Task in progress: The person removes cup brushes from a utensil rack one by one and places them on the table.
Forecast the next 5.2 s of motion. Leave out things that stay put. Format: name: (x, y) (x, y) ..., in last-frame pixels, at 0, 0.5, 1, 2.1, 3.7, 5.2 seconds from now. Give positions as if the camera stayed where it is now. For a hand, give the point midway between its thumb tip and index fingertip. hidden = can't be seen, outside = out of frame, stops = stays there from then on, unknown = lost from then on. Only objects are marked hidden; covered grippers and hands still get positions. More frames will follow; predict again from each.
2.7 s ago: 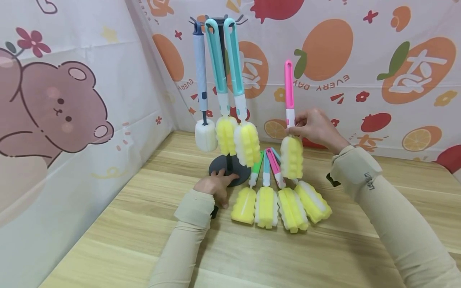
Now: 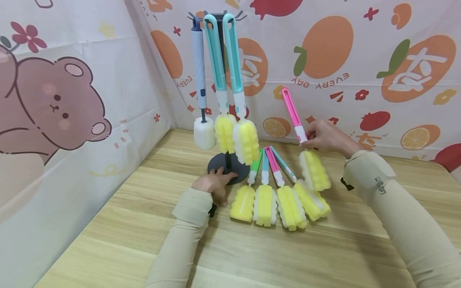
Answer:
pink-handled yellow sponge brush: (302, 137) (303, 137) (305, 138) (312, 146) hidden (308, 180)
right hand: (291, 145) (292, 147) (293, 147) (301, 153) unknown

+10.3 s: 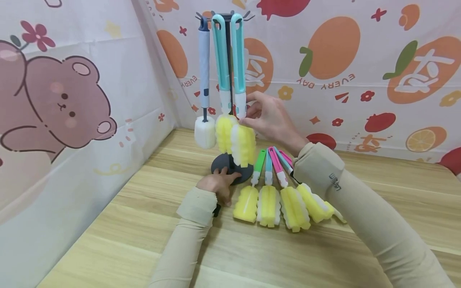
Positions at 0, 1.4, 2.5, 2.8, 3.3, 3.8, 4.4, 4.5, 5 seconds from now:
teal-handled large yellow sponge brush: (241, 96) (250, 94) (273, 99) (279, 101) (283, 109) (287, 118) (292, 125) (293, 126) (299, 129)
right hand: (229, 112) (239, 113) (262, 116) (268, 117) (272, 120) (276, 126) (281, 131) (282, 131) (287, 134)

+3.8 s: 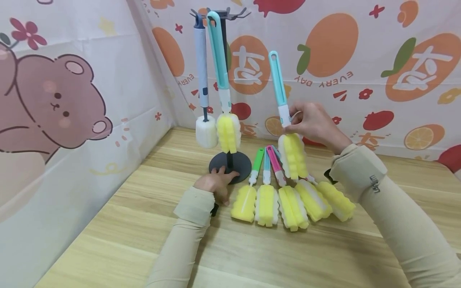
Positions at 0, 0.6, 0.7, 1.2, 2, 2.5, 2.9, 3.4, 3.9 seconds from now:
teal-handled large yellow sponge brush: (285, 117) (289, 123) (291, 124) (296, 128) (303, 130) (306, 133) (308, 134) (313, 135) (316, 137)
right hand: (274, 125) (278, 130) (279, 130) (285, 133) (292, 135) (295, 137) (297, 139) (301, 140) (305, 141)

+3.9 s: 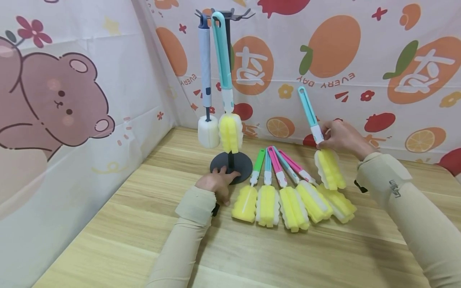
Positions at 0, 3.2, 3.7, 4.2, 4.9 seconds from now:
teal-handled large yellow sponge brush: (318, 138) (327, 174) stops
right hand: (307, 142) (307, 162) (297, 127) (277, 122) (248, 121)

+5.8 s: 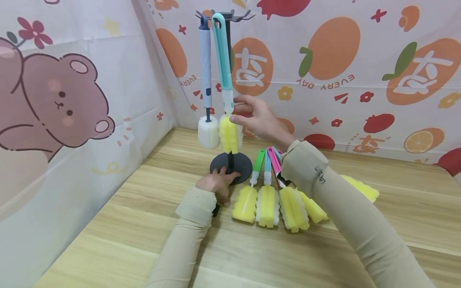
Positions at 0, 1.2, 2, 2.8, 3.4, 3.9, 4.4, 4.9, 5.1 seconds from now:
teal-handled small yellow sponge brush: (228, 90) (235, 92) (257, 98) (275, 104) (292, 109) (300, 112) (312, 114) (315, 117) (317, 119)
right hand: (219, 108) (225, 123) (245, 123) (262, 125) (279, 128) (289, 128) (300, 129) (303, 130) (305, 131)

